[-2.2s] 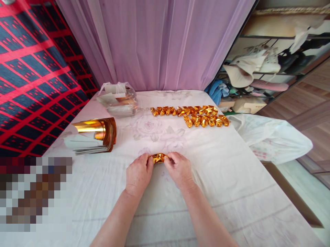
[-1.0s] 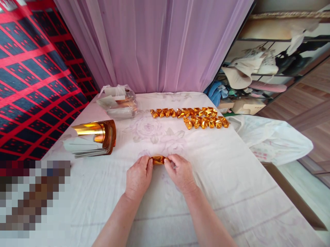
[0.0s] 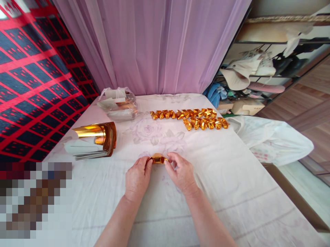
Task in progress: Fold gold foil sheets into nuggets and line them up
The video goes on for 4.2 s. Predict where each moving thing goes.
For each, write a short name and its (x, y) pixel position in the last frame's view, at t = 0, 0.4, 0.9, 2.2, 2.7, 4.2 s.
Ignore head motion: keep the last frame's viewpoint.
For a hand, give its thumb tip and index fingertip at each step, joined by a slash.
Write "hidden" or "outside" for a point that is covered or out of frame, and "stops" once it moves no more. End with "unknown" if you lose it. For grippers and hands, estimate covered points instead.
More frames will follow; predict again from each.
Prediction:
gold foil nugget: (158, 159) (158, 158) (156, 158) (174, 132) (178, 125) (183, 125)
right hand: (167, 160)/(166, 156) (169, 159)/(167, 159) (167, 162)/(167, 167) (179, 138)/(180, 141) (180, 129)/(181, 132) (186, 130)/(187, 133)

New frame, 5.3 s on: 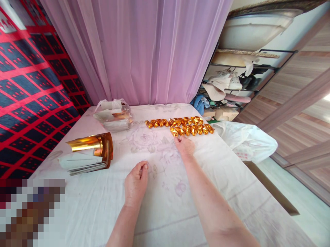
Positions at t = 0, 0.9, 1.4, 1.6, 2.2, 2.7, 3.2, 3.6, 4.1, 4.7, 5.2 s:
gold foil sheet with white back: (86, 145) (86, 145) (86, 145) (86, 145) (86, 145) (86, 150) (102, 149) (115, 148) (150, 167) (151, 170) (150, 171)
left hand: (145, 166)/(147, 163) (143, 165)/(146, 163) (131, 161)/(134, 158) (107, 149)/(110, 146) (95, 155)/(88, 161) (100, 163)/(92, 162) unknown
right hand: (176, 138)/(177, 143) (169, 156)/(170, 161) (171, 154)/(171, 159) (171, 154)/(170, 159) (169, 153)/(170, 158) (170, 153)/(169, 158) (169, 153)/(169, 157) (170, 153)/(170, 158) (170, 153)/(168, 154) (166, 157)/(163, 157) (166, 158)/(164, 158)

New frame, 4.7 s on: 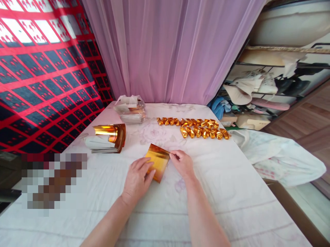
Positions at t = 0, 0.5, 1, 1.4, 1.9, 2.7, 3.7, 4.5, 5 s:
gold foil sheet with white back: (156, 163) (154, 163) (154, 156) (146, 162) (148, 161) (156, 167) (157, 175) stops
left hand: (153, 170)/(153, 165) (144, 167)/(143, 163) (137, 160)/(139, 161) (140, 167)/(147, 167) (139, 170)/(148, 169) (143, 172)/(150, 169) (150, 182)/(156, 169) (149, 186)/(156, 171) (150, 185)/(156, 171)
right hand: (171, 154)/(169, 154) (171, 155)/(170, 154) (174, 153)/(171, 152) (175, 152)/(171, 151) (173, 153)/(171, 152) (168, 156)/(165, 157) (167, 159)/(163, 157) (165, 159)/(160, 157) (166, 160)/(161, 159)

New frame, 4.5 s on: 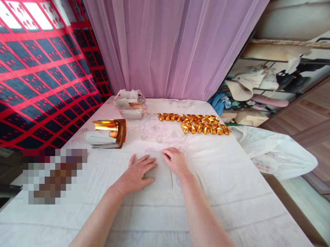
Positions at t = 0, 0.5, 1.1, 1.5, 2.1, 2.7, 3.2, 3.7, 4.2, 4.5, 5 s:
left hand: (151, 180)/(157, 166) (151, 179)/(157, 166) (153, 178)/(158, 164) (153, 177)/(158, 163) (153, 177)/(158, 163) (152, 178)/(153, 177) (155, 194)/(154, 179) (153, 186)/(154, 179) (154, 182)/(154, 181) (153, 180)/(152, 182) (152, 177)/(151, 180)
right hand: (166, 154)/(160, 152) (167, 155)/(162, 154) (178, 176)/(169, 169) (176, 182)/(168, 172) (167, 186)/(164, 177) (170, 182)/(166, 181) (169, 178)/(166, 178) (165, 183)/(164, 176) (163, 190)/(162, 175) (163, 191)/(159, 175) (161, 189)/(155, 176)

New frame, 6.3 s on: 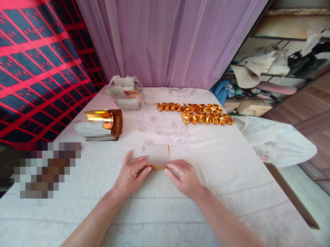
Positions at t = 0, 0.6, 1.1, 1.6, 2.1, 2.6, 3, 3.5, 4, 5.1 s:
gold foil sheet with white back: (157, 158) (158, 166) (159, 164) (158, 163) stops
left hand: (149, 168)/(151, 168) (150, 168)/(154, 157) (165, 184)/(167, 170) (165, 186)/(165, 168) unknown
right hand: (167, 169)/(164, 169) (168, 163)/(166, 166) (168, 162)/(166, 162) (171, 162)/(167, 154) (171, 161)/(166, 159) (171, 162)/(166, 161) (171, 161)/(166, 160) (171, 161)/(166, 161) (171, 162)/(166, 160) (168, 162)/(167, 156)

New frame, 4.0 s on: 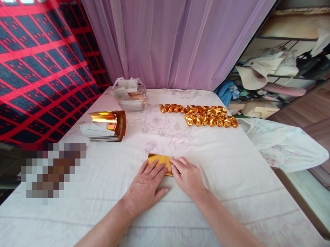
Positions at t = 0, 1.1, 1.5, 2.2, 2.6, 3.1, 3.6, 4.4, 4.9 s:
left hand: (167, 190)/(168, 170) (167, 190)/(169, 169) (167, 190)/(169, 169) (168, 190)/(170, 171) (168, 190)/(169, 171) (167, 190)/(169, 171) (168, 190)/(170, 170) (149, 162)/(146, 150) (147, 161)/(144, 153)
right hand: (174, 164)/(169, 162) (172, 165)/(170, 158) (172, 165)/(170, 158) (175, 159)/(173, 156) (174, 159)/(173, 159) (174, 159)/(173, 158) (174, 159)/(170, 157) (171, 157)/(169, 159) (170, 158)/(168, 159)

